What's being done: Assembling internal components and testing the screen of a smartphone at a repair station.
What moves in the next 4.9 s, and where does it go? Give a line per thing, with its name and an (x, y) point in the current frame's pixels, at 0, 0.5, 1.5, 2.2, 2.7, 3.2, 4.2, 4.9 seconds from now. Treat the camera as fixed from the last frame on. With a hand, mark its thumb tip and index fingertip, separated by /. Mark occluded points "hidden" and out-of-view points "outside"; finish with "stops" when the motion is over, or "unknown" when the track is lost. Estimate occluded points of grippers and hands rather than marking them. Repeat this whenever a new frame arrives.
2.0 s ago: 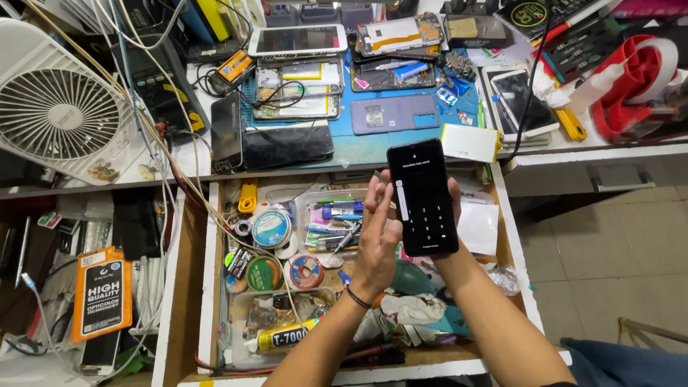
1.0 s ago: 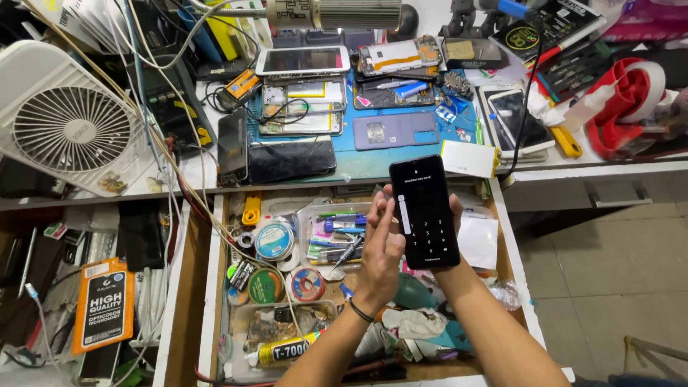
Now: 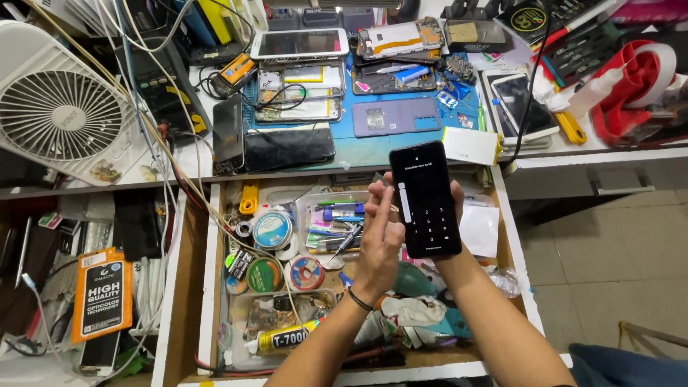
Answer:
black smartphone with exposed back: (426, 200) (426, 202) (426, 195) (383, 189) (400, 194) (401, 192) (409, 192) (409, 193)
left hand: (401, 227)/(389, 189) (402, 227)/(392, 188) (442, 261)/(382, 189) (404, 229)/(378, 183) (408, 237)/(379, 184) (393, 238)/(357, 177) (400, 232)/(363, 173) (395, 236)/(361, 178)
right hand: (448, 180)/(383, 173) (445, 178)/(385, 170) (444, 193)/(406, 156) (440, 189)/(408, 157) (454, 180)/(390, 167) (463, 171)/(402, 162) (463, 173)/(403, 155) (464, 168)/(405, 153)

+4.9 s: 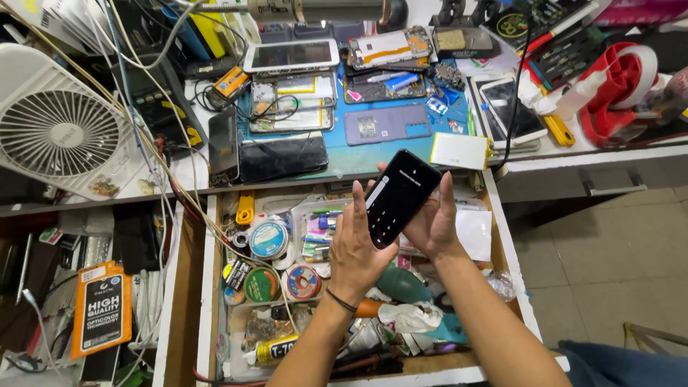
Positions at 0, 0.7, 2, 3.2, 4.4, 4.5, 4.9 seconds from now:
black smartphone with exposed back: (400, 199) (402, 217) (394, 199) (393, 200) (403, 201) stops
left hand: (388, 241)/(352, 185) (374, 251)/(376, 190) (389, 239)/(337, 189) (407, 249)/(346, 178) (409, 258)/(348, 183) (409, 256)/(348, 182) (408, 259)/(354, 182)
right hand: (453, 172)/(395, 160) (413, 178)/(407, 178) (429, 191)/(379, 172) (430, 192)/(378, 182) (428, 208)/(380, 174) stops

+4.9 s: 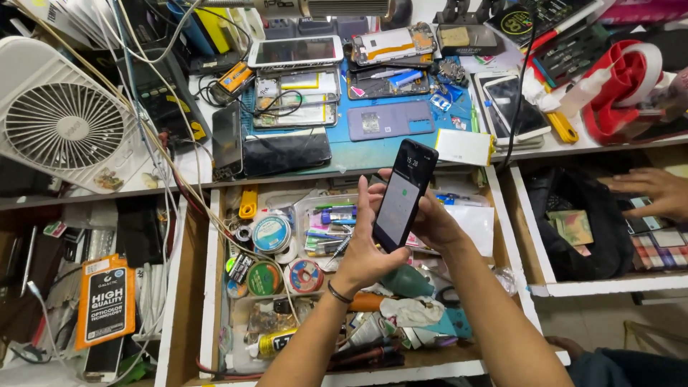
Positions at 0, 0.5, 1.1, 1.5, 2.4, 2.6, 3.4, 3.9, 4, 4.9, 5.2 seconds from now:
black smartphone with exposed back: (404, 196) (377, 200) (358, 219) (385, 233) (368, 225) (369, 206) (389, 210) (384, 215) (378, 228) (383, 234) (381, 235)
left hand: (409, 251)/(357, 175) (395, 234)/(355, 177) (370, 238)/(389, 203) (388, 257)/(410, 233) (399, 226)/(382, 185) (402, 229)/(361, 179) (407, 242)/(372, 184) (404, 239)/(380, 189) (399, 238)/(396, 203) (383, 238)/(414, 225) (377, 234)/(414, 223)
right hand: (426, 203)/(380, 171) (376, 229)/(364, 195) (409, 184)/(377, 175) (410, 196)/(371, 177) (400, 200)/(384, 167) (382, 217)/(373, 173) (391, 242)/(364, 172) (396, 227)/(369, 178) (405, 214)/(377, 185) (396, 195)/(394, 211) (393, 190)/(391, 213)

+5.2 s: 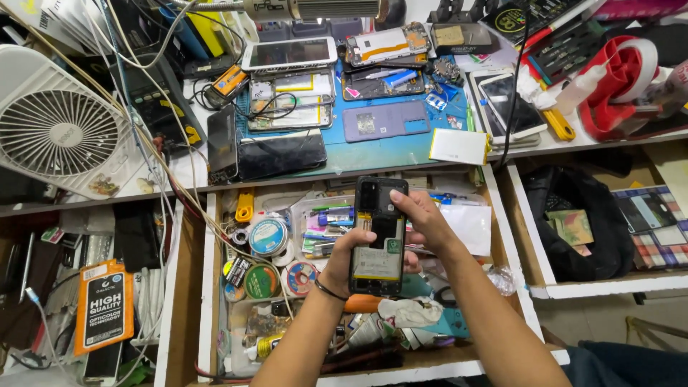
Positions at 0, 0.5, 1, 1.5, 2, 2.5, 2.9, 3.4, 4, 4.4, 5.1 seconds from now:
black smartphone with exposed back: (378, 236) (380, 237) (379, 237) (381, 238) (381, 239) (379, 237) (379, 237) (374, 232) (320, 207) (338, 200) (328, 196)
left hand: (374, 236)/(411, 223) (375, 241)/(413, 227) (374, 239)/(414, 226) (376, 242)/(415, 228) (375, 245)/(413, 229) (373, 242)/(413, 227) (373, 245)/(409, 230) (356, 221)/(404, 222) (358, 199)/(300, 178) (363, 213)/(302, 177) (351, 206)/(301, 181)
right hand: (390, 191)/(389, 214) (390, 198)/(389, 216) (396, 208)/(379, 208) (396, 197)/(389, 221) (396, 199)/(394, 218) (395, 193)/(391, 220) (394, 199)/(390, 229) (411, 185)/(385, 177) (341, 253)/(334, 234) (360, 215)/(351, 224) (350, 223)/(343, 219)

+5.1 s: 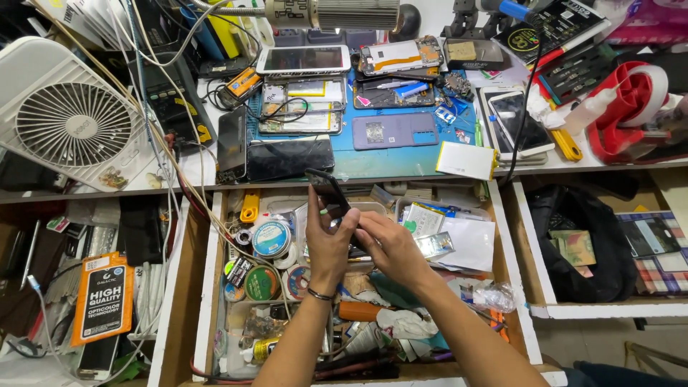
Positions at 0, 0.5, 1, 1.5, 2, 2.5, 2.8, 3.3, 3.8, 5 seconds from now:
black smartphone with exposed back: (334, 202) (368, 196) (371, 196) (382, 195) (380, 192) (384, 190) (380, 192) (377, 194) (379, 192) (385, 191)
left hand: (356, 213)/(308, 186) (354, 215)/(336, 183) (358, 235)/(337, 181) (369, 241)/(351, 180) (372, 238)/(352, 185) (372, 230)/(350, 180) (373, 230)/(341, 180) (374, 227)/(338, 178) (373, 232)/(349, 182) (390, 244)/(349, 190)
right hand: (355, 230)/(347, 226) (392, 196)/(374, 206) (397, 195)/(380, 198) (403, 191)/(385, 194) (406, 188)/(388, 196) (409, 187)/(390, 190) (408, 189)/(389, 194) (405, 192)/(388, 197) (406, 191)/(388, 195) (406, 190)/(386, 191)

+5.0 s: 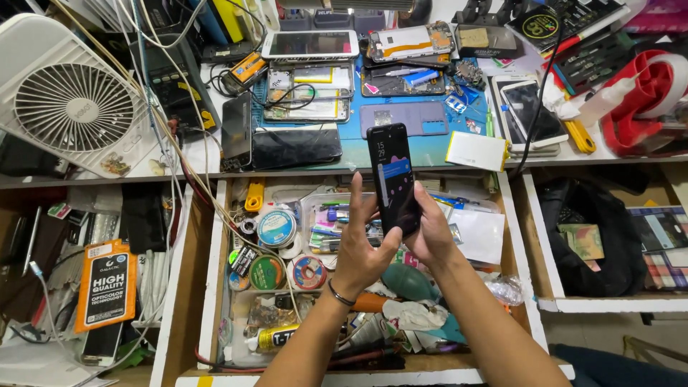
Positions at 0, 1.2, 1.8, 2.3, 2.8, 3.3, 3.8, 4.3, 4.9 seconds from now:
left hand: (398, 235)/(357, 179) (384, 225)/(355, 173) (387, 228)/(354, 174) (390, 228)/(356, 170) (394, 232)/(369, 175) (394, 232)/(368, 174) (393, 232)/(369, 174) stops

